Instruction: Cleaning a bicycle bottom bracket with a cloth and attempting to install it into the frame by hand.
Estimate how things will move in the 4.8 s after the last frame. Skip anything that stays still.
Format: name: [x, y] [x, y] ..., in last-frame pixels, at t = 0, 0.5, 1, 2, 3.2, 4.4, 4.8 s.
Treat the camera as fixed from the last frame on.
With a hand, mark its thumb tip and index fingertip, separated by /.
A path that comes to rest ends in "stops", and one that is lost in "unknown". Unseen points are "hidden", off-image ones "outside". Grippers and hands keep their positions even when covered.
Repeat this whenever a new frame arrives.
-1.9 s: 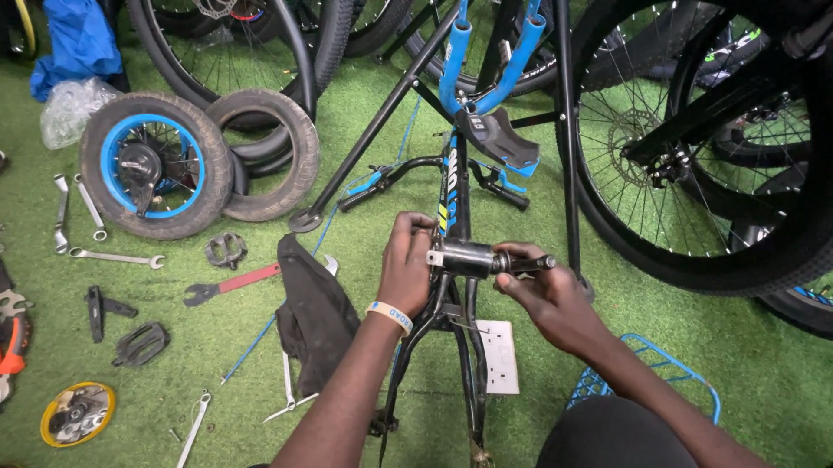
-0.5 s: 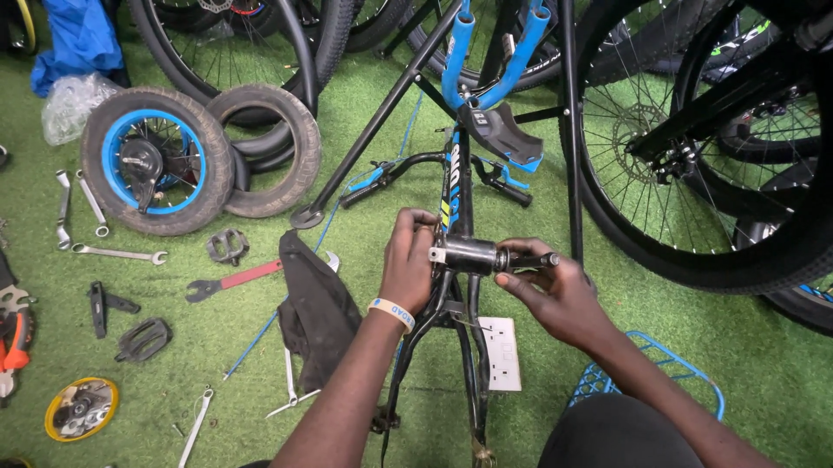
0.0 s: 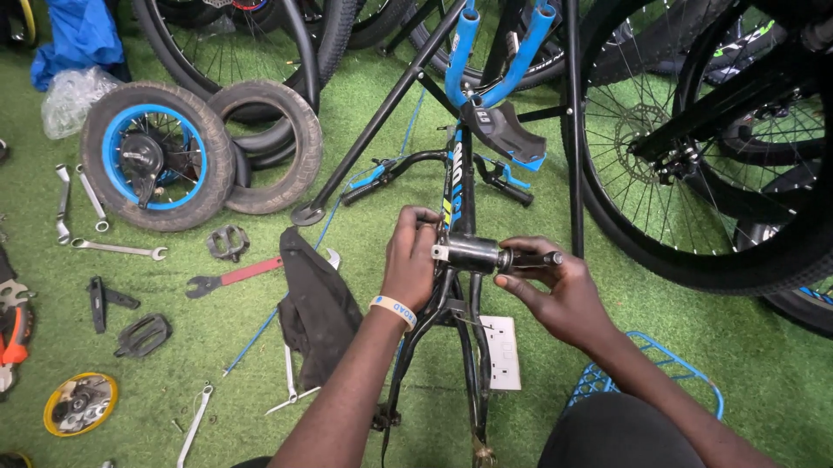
right hand: [501, 282]/[504, 246] [500, 284]/[502, 253] [504, 282]/[503, 241] [502, 278]/[504, 246] [502, 284]/[505, 266] [510, 275]/[503, 259] [499, 289]/[506, 248]

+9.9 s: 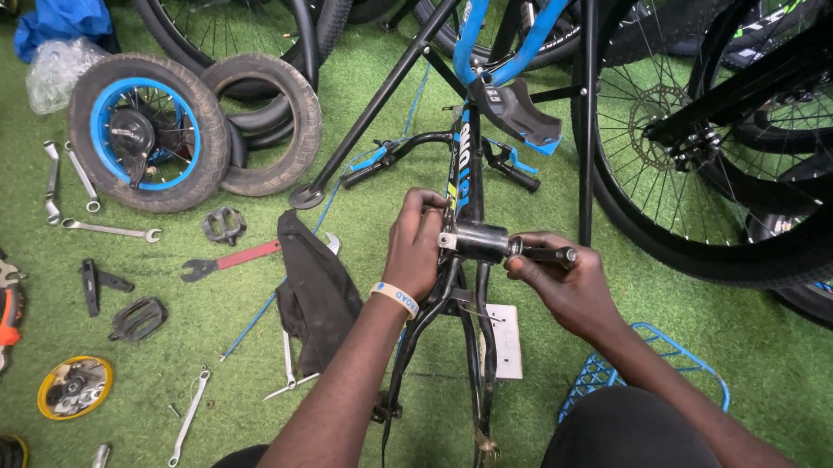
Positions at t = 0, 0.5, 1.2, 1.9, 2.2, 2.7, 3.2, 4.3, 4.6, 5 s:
right hand: [511, 264]/[512, 244] [507, 271]/[512, 239] [509, 270]/[513, 242] [510, 268]/[515, 242] [509, 269]/[514, 240] [504, 275]/[514, 236] [511, 269]/[517, 238] [512, 267]/[529, 216] [507, 273]/[531, 206] [517, 258]/[504, 244]

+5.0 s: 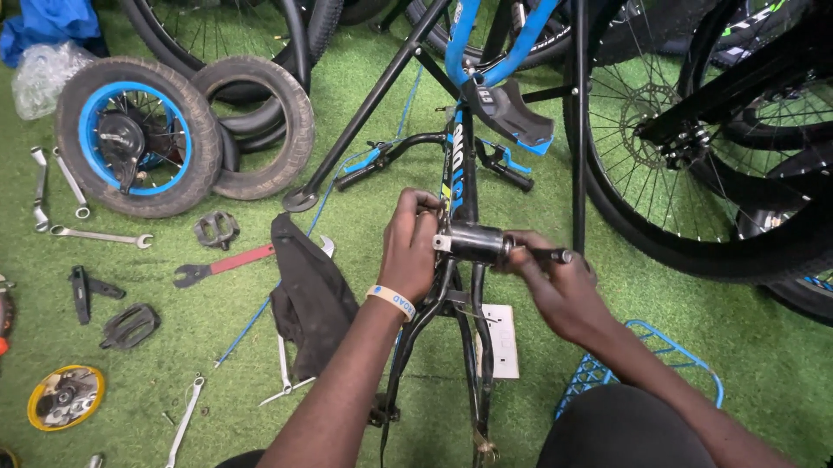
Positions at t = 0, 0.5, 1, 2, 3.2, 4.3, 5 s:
threaded metal bearing cone ring: [508, 247] [512, 247] [513, 246] [516, 249] [513, 247] [520, 248] [434, 240]
left hand: [431, 218]/[441, 209] [435, 218]/[443, 211] [436, 218]/[445, 215] [437, 217]/[444, 214] [438, 218]/[445, 214] [440, 209]/[431, 224] [499, 292]/[430, 228]
right hand: [510, 258]/[497, 244] [506, 270]/[528, 211] [514, 259]/[507, 241] [512, 227]/[504, 262] [521, 237]/[511, 233] [523, 231]/[510, 249] [530, 224]/[517, 231]

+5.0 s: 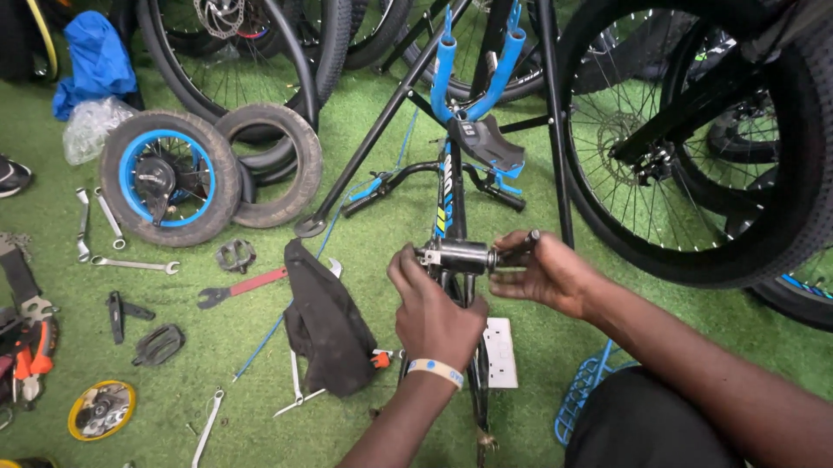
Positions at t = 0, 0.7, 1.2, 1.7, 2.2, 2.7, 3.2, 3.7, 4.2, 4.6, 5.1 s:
black and blue bicycle frame: [456, 231] [401, 225] stops
black one-piece crank with chainring: [509, 255] [432, 260] [430, 261] [431, 263] [431, 263] [430, 265] [433, 264] [432, 264] [424, 267] stops
left hand: [475, 302]/[413, 247] [387, 287]/[360, 222] [384, 288]/[359, 228] stops
right hand: [503, 242]/[493, 248] [438, 219]/[441, 212] [417, 236]/[412, 277] [433, 200]/[426, 241] [467, 174]/[440, 220] [462, 181]/[435, 232] [439, 203]/[423, 248] [439, 199]/[422, 249] [430, 207]/[419, 248] [424, 205]/[426, 246] [415, 216]/[415, 260]

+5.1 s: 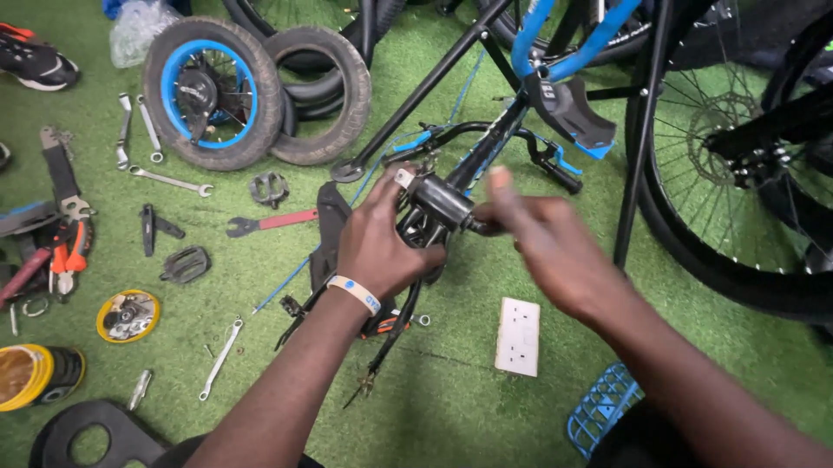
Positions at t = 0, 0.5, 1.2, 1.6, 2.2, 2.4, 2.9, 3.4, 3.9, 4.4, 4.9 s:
left hand: [428, 247]/[407, 173] [428, 248]/[413, 174] [440, 251]/[405, 172] [444, 252]/[411, 171] [441, 252]/[401, 177] [439, 251]/[410, 173] [446, 248]/[402, 173] [446, 249]/[408, 172] [441, 252]/[407, 176] [428, 245]/[413, 174] [427, 249]/[411, 174]
right hand: [496, 168]/[474, 221] [493, 155]/[470, 221] [494, 161]/[472, 223] [507, 154]/[469, 215] [505, 144]/[467, 213] [522, 139]/[478, 210] [513, 140]/[473, 208] [533, 130]/[479, 206] [498, 149]/[469, 213] [498, 139]/[470, 211] [503, 155]/[477, 216]

